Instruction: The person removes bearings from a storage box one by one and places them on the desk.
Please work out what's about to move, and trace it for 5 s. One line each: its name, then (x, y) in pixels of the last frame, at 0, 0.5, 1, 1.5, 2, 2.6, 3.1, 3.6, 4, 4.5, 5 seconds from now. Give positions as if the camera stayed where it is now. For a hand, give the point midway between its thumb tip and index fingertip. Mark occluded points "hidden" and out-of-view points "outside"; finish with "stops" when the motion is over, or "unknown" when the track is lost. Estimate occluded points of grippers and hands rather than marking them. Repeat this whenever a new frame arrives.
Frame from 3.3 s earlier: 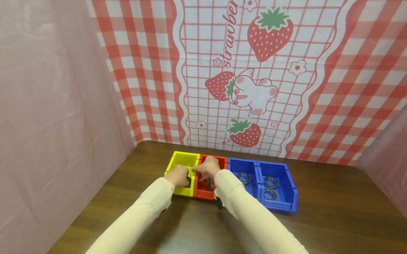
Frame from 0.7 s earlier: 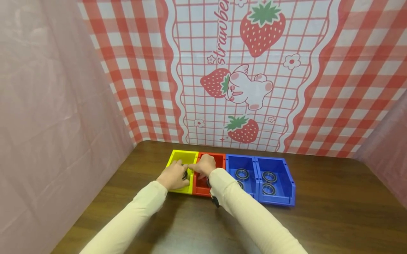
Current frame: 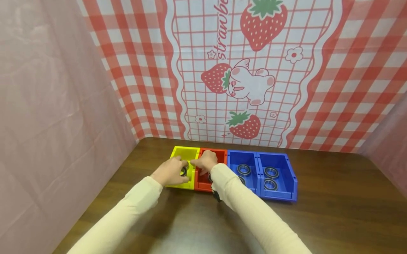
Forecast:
black and silver ball bearing: (182, 171) (180, 180) (173, 183) (168, 186) (167, 191) (165, 199) stops
left hand: (192, 173) (190, 179) (183, 181) (178, 185) (176, 192) (174, 198) (174, 198) (173, 199) (180, 188) (187, 172) (188, 165)

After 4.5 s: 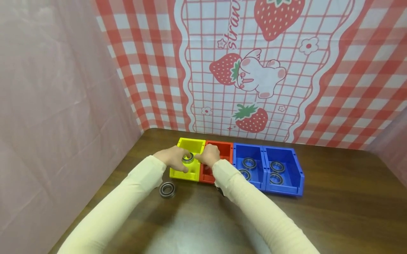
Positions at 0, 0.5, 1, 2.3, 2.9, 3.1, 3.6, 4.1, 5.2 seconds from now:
black and silver ball bearing: (188, 157) (187, 159) hidden hidden (185, 164) (184, 164) (184, 171) (187, 173) (188, 192)
left hand: (193, 163) (194, 157) (196, 161) (197, 159) (194, 162) (194, 163) (195, 169) (196, 175) (196, 194)

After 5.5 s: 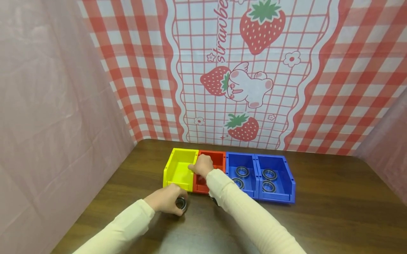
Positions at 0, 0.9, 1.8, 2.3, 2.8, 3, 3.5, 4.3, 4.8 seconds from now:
black and silver ball bearing: hidden hidden (213, 180) (213, 180) (213, 180) (213, 181) (213, 181) (207, 177) (203, 174)
left hand: (188, 207) (188, 207) (200, 171) (202, 166) stops
right hand: (196, 166) (197, 168) (211, 167) (209, 176) (210, 177) (212, 178) (211, 179) (206, 178) (205, 176)

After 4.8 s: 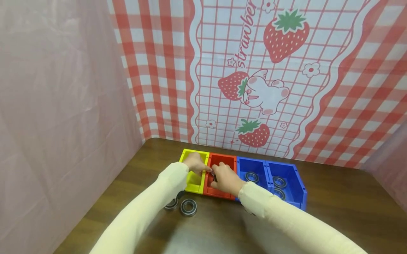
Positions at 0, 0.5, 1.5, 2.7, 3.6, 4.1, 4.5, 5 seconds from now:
black and silver ball bearing: (215, 177) (212, 189) (211, 218) (207, 216) stops
right hand: (216, 179) (212, 190) (213, 221) (205, 218) (214, 204) (220, 176) stops

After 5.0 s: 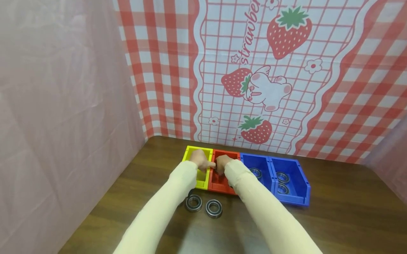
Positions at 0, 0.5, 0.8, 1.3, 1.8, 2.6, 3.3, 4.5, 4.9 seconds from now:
black and silver ball bearing: (218, 170) (220, 174) (222, 177) (228, 173) (230, 176) (232, 184) (234, 204) (233, 211) (235, 212)
right hand: (223, 170) (221, 171) (222, 173) (224, 172) (226, 175) (232, 189) (234, 205) (231, 214) (238, 216)

